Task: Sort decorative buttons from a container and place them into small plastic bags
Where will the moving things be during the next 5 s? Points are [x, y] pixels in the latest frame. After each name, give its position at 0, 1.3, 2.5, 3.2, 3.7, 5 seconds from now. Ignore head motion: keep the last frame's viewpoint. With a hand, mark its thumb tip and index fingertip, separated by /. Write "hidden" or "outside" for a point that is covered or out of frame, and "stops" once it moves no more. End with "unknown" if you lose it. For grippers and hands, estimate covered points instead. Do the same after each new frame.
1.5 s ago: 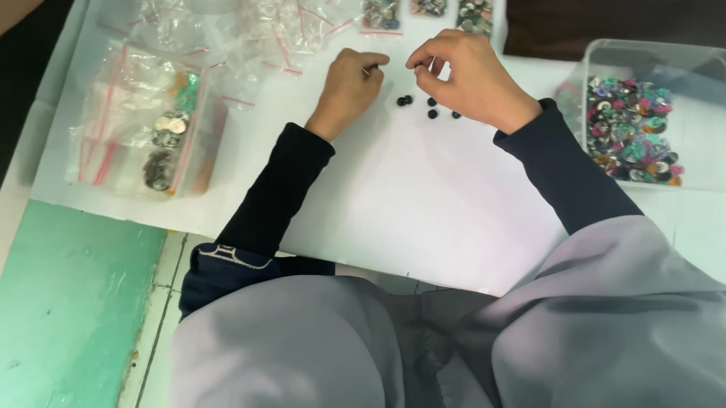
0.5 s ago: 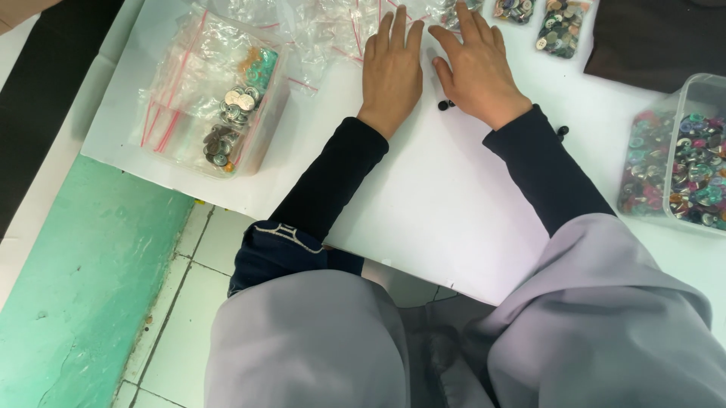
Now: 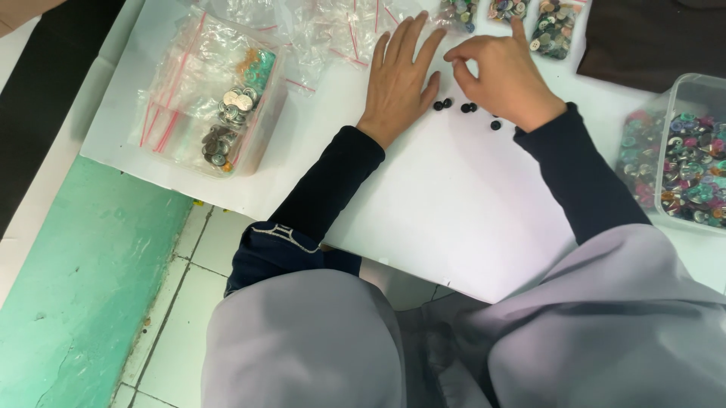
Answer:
small clear zip bag: hidden [544, 103] [524, 111] [418, 52] [417, 58] [442, 80]
pair of black buttons: [442, 104] [442, 104] [442, 104] [442, 104] [463, 109] [439, 111]
left hand: [429, 70]/[441, 33] [556, 134]/[544, 64] [535, 135]/[542, 65] [420, 14]/[425, 10] [417, 31]/[434, 18] [429, 33]/[473, 44]
right hand: [458, 60]/[448, 60] [543, 91]/[562, 121] [543, 108]/[536, 92] [485, 114]/[474, 95] [461, 112]/[453, 110] [472, 111]/[460, 110]

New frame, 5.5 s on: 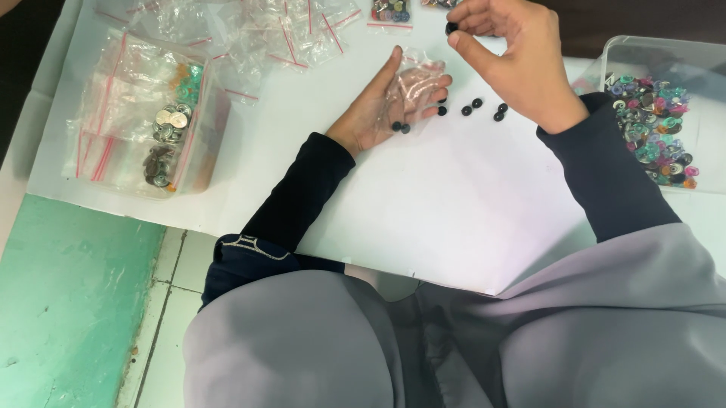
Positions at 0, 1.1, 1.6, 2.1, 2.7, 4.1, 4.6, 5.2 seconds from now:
small clear zip bag: [413, 93] [406, 92] [438, 103] [431, 83] [431, 85] [434, 89] [440, 100] [422, 79]
pair of black buttons: [442, 108] [445, 106] [445, 78] hidden hidden hidden hidden hidden
pair of black buttons: [472, 107] [472, 107] [472, 107] [472, 107] [451, 137] hidden hidden hidden
pair of black buttons: [500, 112] [500, 112] [500, 112] [500, 112] [500, 112] [488, 84] hidden hidden
left hand: [396, 47]/[443, 68] [386, 46]/[431, 59] [434, 57]/[471, 73] [417, 38]/[458, 49] [418, 41]/[456, 53] [423, 45]/[462, 61] [436, 61]/[470, 77] [406, 40]/[448, 44]
right hand: [451, 34]/[452, 21] [444, 104]/[442, 109] [453, 64]/[449, 60] [470, 124]/[457, 117] [449, 139]/[448, 143] [485, 91]/[489, 78] [455, 67]/[453, 63] [457, 68]/[469, 54]

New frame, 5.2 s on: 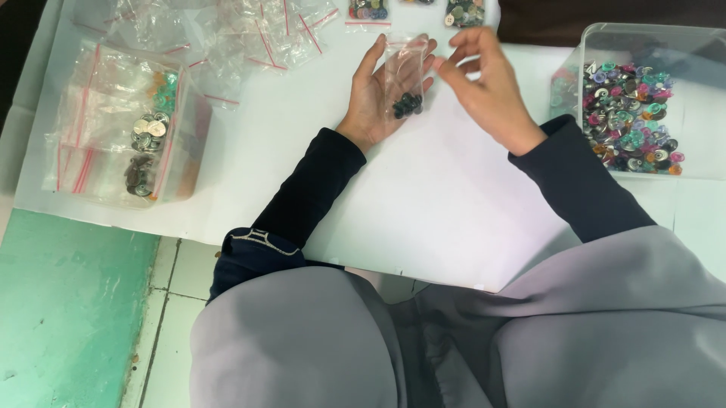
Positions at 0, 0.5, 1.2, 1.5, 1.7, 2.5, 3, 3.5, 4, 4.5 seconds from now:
small clear zip bag: [405, 77] [446, 71] [453, 75] [446, 71] [443, 70] [435, 66] [441, 65] [439, 64] [451, 51] [445, 49]
left hand: [386, 38]/[429, 40] [425, 68]/[443, 60] [435, 98]/[431, 88] [432, 94]/[436, 78] [431, 95]/[437, 75] [435, 87]/[436, 79] [443, 87]/[437, 92] [440, 82]/[430, 94] [437, 81]/[445, 73] [439, 89]/[439, 89]
right hand: [437, 64]/[448, 50] [447, 87]/[456, 83] [453, 99]/[456, 90] [453, 101]/[450, 84] [451, 103]/[443, 80] [456, 88]/[457, 90] [457, 83]/[463, 90] [456, 87]/[459, 87] [463, 76]/[468, 78] [461, 79]/[464, 78]

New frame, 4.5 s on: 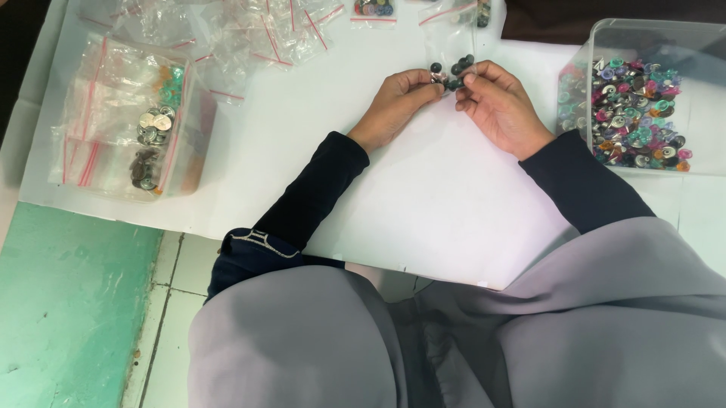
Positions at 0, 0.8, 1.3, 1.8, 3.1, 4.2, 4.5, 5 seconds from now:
small clear zip bag: [449, 50] [472, 59] [475, 62] [465, 69] [455, 73] [461, 83] [464, 83] [449, 96]
left hand: [442, 90]/[442, 90] [442, 84]/[449, 85] [441, 87]/[449, 74] [447, 88]/[447, 85] stops
right hand: [465, 79]/[468, 78] [463, 85]/[465, 84] [469, 78]/[460, 72] [463, 84]/[460, 78] [462, 88]/[458, 83] [451, 100]/[454, 90] [451, 100]/[460, 95] [459, 90]/[464, 87]

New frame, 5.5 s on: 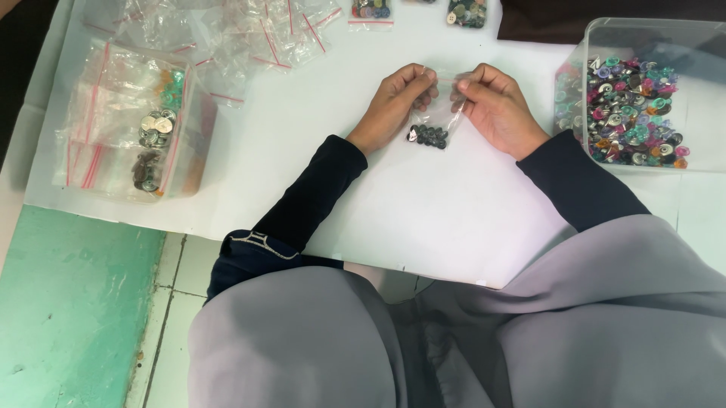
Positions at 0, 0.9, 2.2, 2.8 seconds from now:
small clear zip bag: [437, 111] [437, 113] [434, 91] [442, 76]
left hand: [432, 77]/[435, 85] [436, 82]/[431, 96] [417, 56]/[417, 73] [427, 89]/[425, 84]
right hand: [459, 86]/[470, 91] [460, 83]/[460, 88] [439, 106]/[434, 87] [438, 97]/[437, 91]

